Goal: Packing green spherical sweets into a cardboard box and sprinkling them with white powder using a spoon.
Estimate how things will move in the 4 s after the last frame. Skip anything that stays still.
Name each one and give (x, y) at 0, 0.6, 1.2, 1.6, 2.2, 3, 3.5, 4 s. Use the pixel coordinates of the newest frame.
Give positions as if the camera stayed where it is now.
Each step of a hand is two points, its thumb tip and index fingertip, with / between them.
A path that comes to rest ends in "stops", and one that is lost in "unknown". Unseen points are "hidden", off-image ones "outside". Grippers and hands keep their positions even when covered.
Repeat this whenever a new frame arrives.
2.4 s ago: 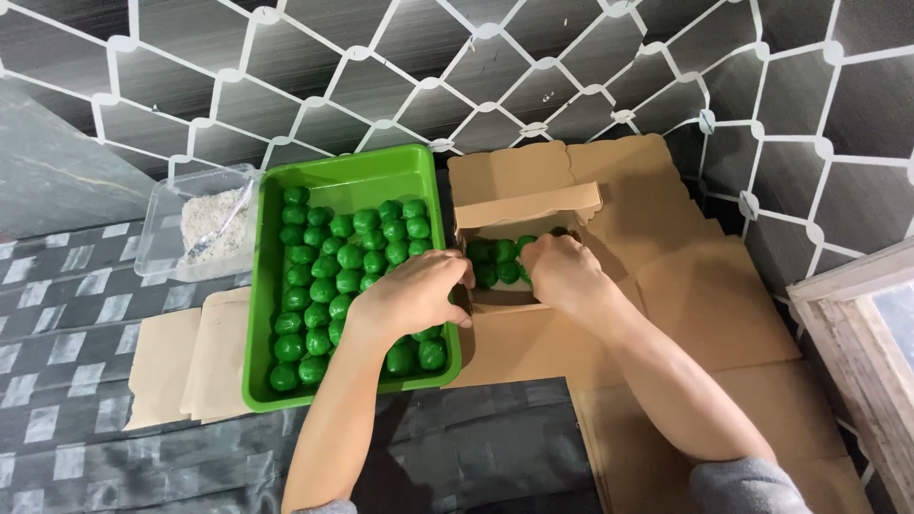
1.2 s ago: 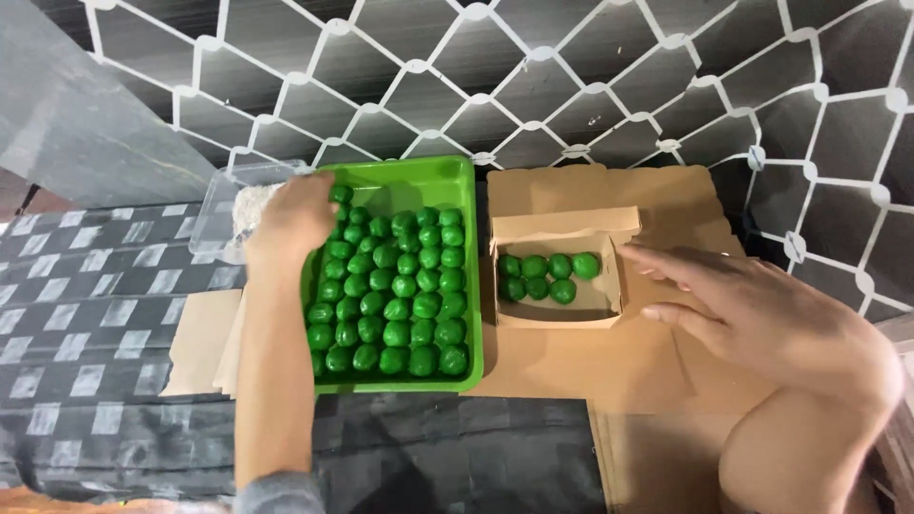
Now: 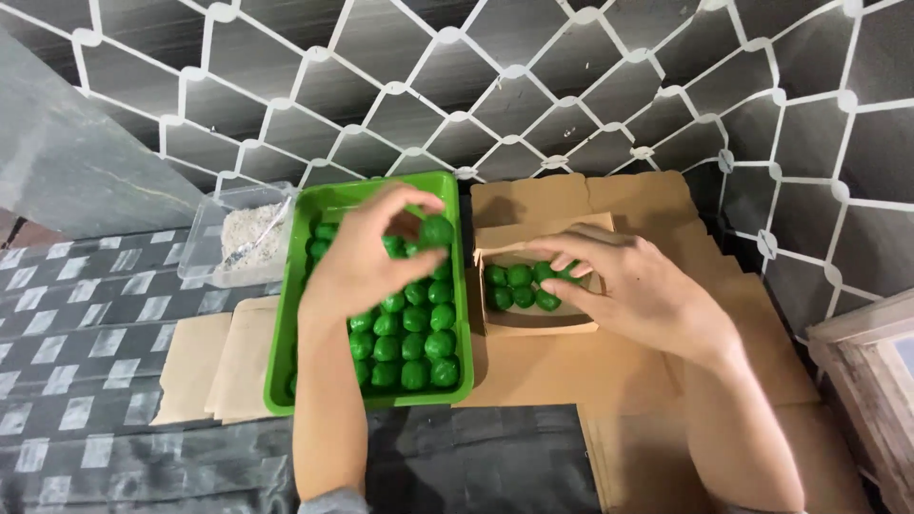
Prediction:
green spherical sweet: (436, 230) hidden hidden hidden hidden hidden (572, 298) (572, 298)
left hand: (442, 259)/(444, 212) (513, 322)/(522, 258) (505, 345)/(509, 322) (491, 330)/(494, 306) (489, 323)/(482, 315) (504, 313)/(497, 310) (589, 368)/(567, 326) (587, 368)/(566, 336)
right hand: (549, 288)/(526, 250) (531, 321)/(492, 292) (585, 311)/(579, 309) (585, 302)/(578, 305) (592, 293)/(584, 301) (556, 309)/(552, 312) (578, 266)/(578, 220) (572, 214)/(583, 232)

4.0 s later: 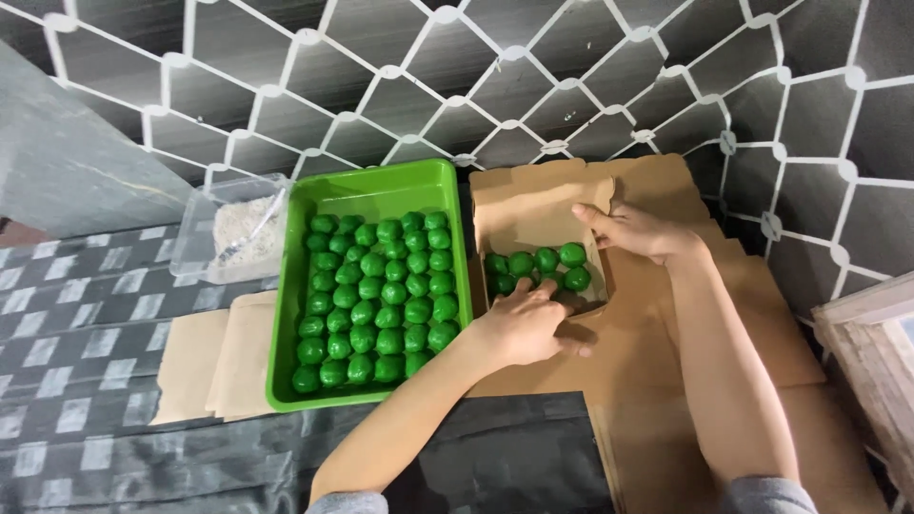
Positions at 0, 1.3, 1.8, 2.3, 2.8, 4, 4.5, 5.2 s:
metal spoon: (249, 237) (249, 237) (249, 237) (226, 235) (207, 233) (227, 251) (223, 251) (209, 263)
left hand: (590, 352)/(568, 320) (595, 346)/(562, 304) (358, 202)/(360, 205) (279, 203)/(282, 188) (181, 215)/(182, 212) (195, 272)/(210, 288) (190, 275)/(208, 288) (176, 291)/(195, 311)
right hand: (573, 196)/(583, 215) (572, 208)/(571, 232) (568, 201)/(564, 220) (575, 205)/(576, 240) (565, 199)/(568, 232) (571, 211)/(569, 230) (570, 219)/(571, 233) (557, 214)/(557, 226)

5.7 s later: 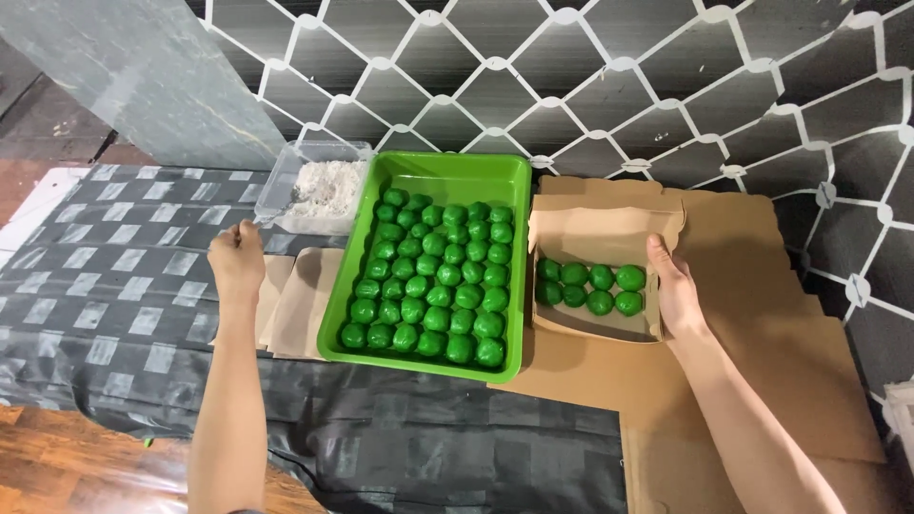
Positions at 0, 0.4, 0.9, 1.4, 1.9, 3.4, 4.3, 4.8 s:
metal spoon: (280, 210) (302, 193) (303, 203) (286, 214) (277, 215) (294, 224) (523, 283) (565, 297)
left hand: (245, 232)/(257, 255) (275, 196)/(275, 215) (274, 219)/(287, 238) (253, 229)/(266, 248) (244, 234)/(254, 256) (256, 238)/(263, 269) (466, 280)/(447, 313) (513, 289)/(490, 317)

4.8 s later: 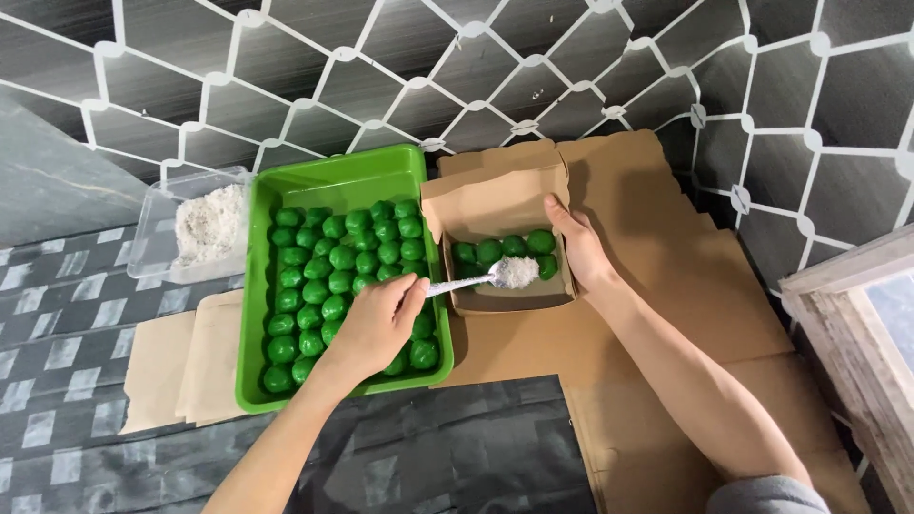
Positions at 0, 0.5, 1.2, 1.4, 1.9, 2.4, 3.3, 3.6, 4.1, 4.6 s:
metal spoon: (477, 280) (499, 301) (503, 308) (505, 308) (503, 308) (500, 302) (505, 304) (504, 305) (502, 296) (506, 302)
left hand: (423, 287)/(408, 321) (453, 302)/(431, 336) (462, 320)/(439, 343) (463, 321)/(441, 342) (464, 325)/(442, 344) (463, 321)/(445, 337) (462, 321)/(444, 335) (463, 321)/(443, 334) (459, 312)/(441, 327) (464, 314)/(446, 326)
right hand: (536, 195)/(549, 211) (552, 195)/(560, 213) (550, 199)/(553, 216) (550, 201)/(557, 214) (553, 202)/(558, 212) (550, 199)/(556, 209) (572, 267)/(555, 278) (554, 277)/(543, 277) (556, 265)/(539, 268) (573, 239)/(590, 202)

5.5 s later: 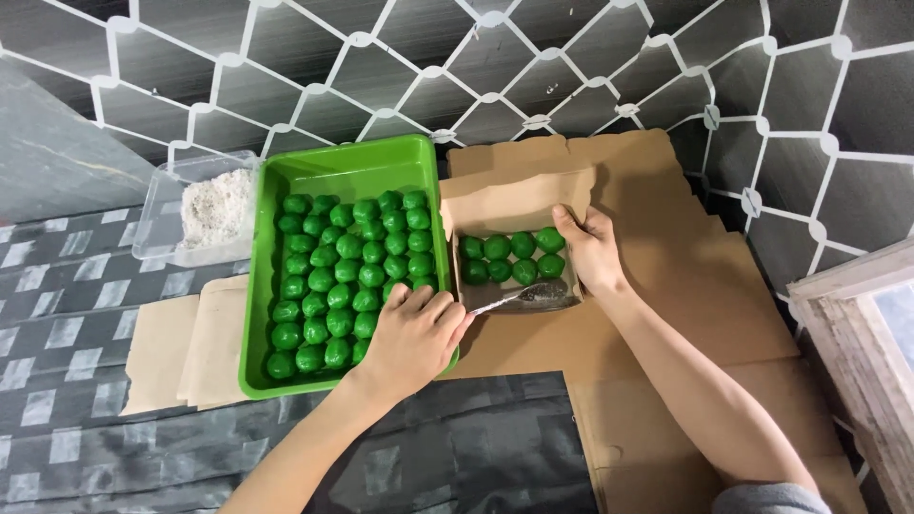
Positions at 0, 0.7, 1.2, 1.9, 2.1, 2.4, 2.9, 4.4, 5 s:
metal spoon: (510, 298) (488, 291) (385, 301) (176, 202) (198, 219) (196, 217) (211, 198) (172, 248) (212, 233)
left hand: (466, 311)/(447, 329) (439, 308)/(419, 340) (304, 330)/(300, 376) (157, 235)/(146, 236) (166, 238)/(160, 250) (178, 254)/(159, 255) (187, 226)/(185, 218) (132, 272)/(137, 273) (195, 254)/(209, 259)
right hand: (559, 207)/(562, 228) (561, 211)/(553, 216) (561, 210)/(570, 234) (562, 205)/(555, 211) (557, 203)/(557, 212) (557, 203)/(555, 209) (558, 204)/(551, 202) (555, 207)/(552, 219) (550, 201)/(548, 212)

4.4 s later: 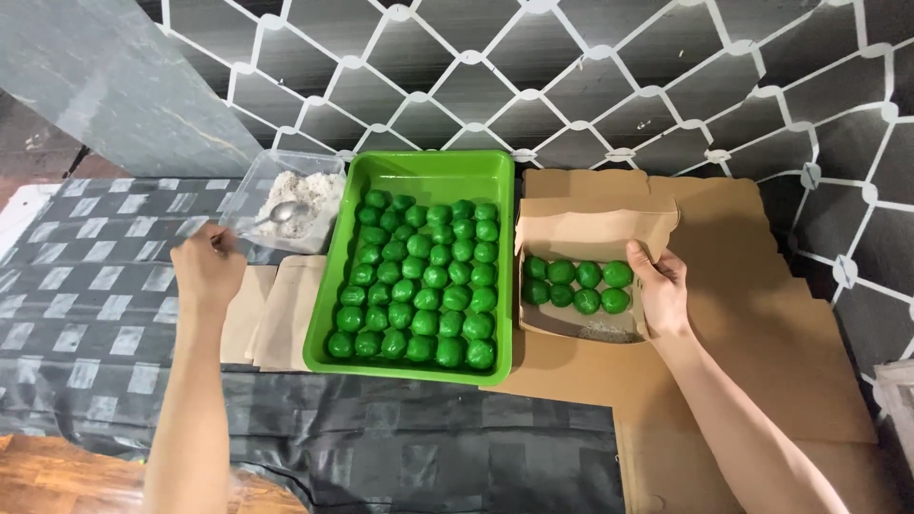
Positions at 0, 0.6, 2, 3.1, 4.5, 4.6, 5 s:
metal spoon: (263, 221) (301, 214) (294, 214) (266, 225) stops
left hand: (228, 237)/(231, 238) (284, 231)/(294, 237) (272, 220)/(265, 240) (238, 238)/(242, 251) (236, 240)/(247, 258) (233, 241)/(243, 258) (231, 244)/(237, 269)

